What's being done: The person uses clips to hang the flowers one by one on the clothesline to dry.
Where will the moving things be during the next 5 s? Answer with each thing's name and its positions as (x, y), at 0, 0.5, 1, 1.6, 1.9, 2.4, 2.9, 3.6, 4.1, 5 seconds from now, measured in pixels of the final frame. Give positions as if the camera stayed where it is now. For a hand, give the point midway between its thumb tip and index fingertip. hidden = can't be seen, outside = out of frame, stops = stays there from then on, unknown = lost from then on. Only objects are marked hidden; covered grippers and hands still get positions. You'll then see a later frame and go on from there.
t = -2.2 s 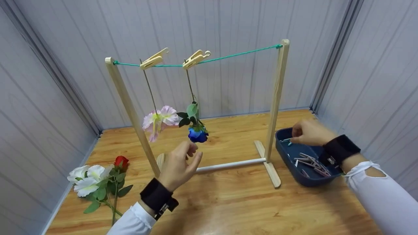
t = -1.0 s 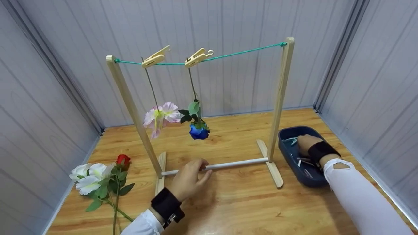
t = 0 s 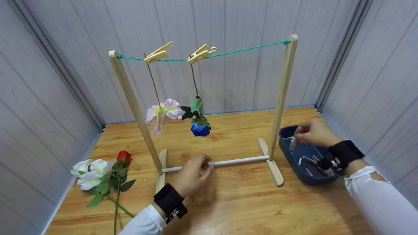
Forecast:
pale pink clip with hook: (293, 144) (263, 153) (245, 164) (239, 166) (237, 164) (237, 164) (240, 166) (243, 169) stops
left hand: (210, 163) (223, 162) (239, 165) (234, 165) (233, 163) (227, 162) (198, 165) (151, 167) (128, 175) (122, 178)
right hand: (293, 136) (262, 147) (245, 157) (239, 160) (237, 165) (241, 167) (244, 170) (247, 172) stops

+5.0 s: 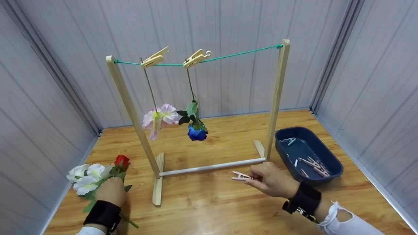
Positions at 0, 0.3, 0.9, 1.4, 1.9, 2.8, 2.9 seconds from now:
red rose: (119, 173) (119, 174) (126, 171) (132, 167) (143, 163) (183, 158) (190, 156)
pale pink clip with hook: (242, 176) (242, 176) (241, 176) (242, 174) (246, 162) (250, 141) (251, 136)
left hand: (117, 187) (118, 191) (124, 182) (136, 168) (138, 155) (183, 128) (190, 127)
right hand: (246, 180) (246, 181) (246, 181) (247, 177) (250, 166) (255, 146) (256, 143)

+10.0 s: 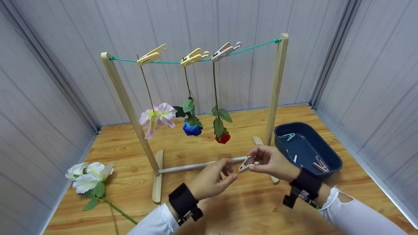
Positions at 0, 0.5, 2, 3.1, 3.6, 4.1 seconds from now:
pale pink clip with hook: (248, 164) (241, 167) (239, 168) (244, 168) stops
left hand: (234, 169) (236, 171) (182, 177) unknown
right hand: (247, 162) (240, 167) (243, 172) (249, 173) stops

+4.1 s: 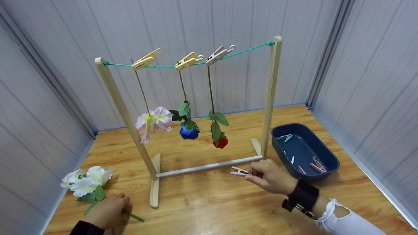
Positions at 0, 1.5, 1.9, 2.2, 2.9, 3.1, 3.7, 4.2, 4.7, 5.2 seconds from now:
white rose with leafy green stem: hidden (109, 175) (116, 165) (117, 165) (118, 162) (118, 161) (127, 155) (160, 170) (193, 164) (224, 148)
white ruffled flower with thin stem: hidden (95, 168) (100, 158) (105, 156) (112, 173) (114, 178) stops
pale pink clip with hook: (240, 172) (240, 174) (240, 175) (240, 175) (241, 175) (241, 174) (242, 164) (249, 141) (258, 112) (265, 85)
right hand: (245, 176) (244, 178) (244, 179) (244, 179) (245, 178) (245, 178) (247, 169) (255, 147) (264, 117) (271, 89)

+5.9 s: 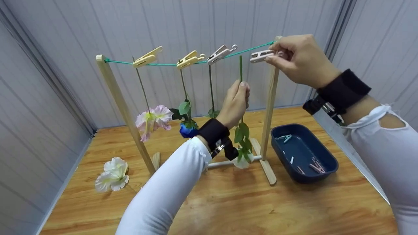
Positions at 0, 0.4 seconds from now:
pale pink clip with hook: (263, 56) (257, 45)
right hand: (266, 56) (258, 43)

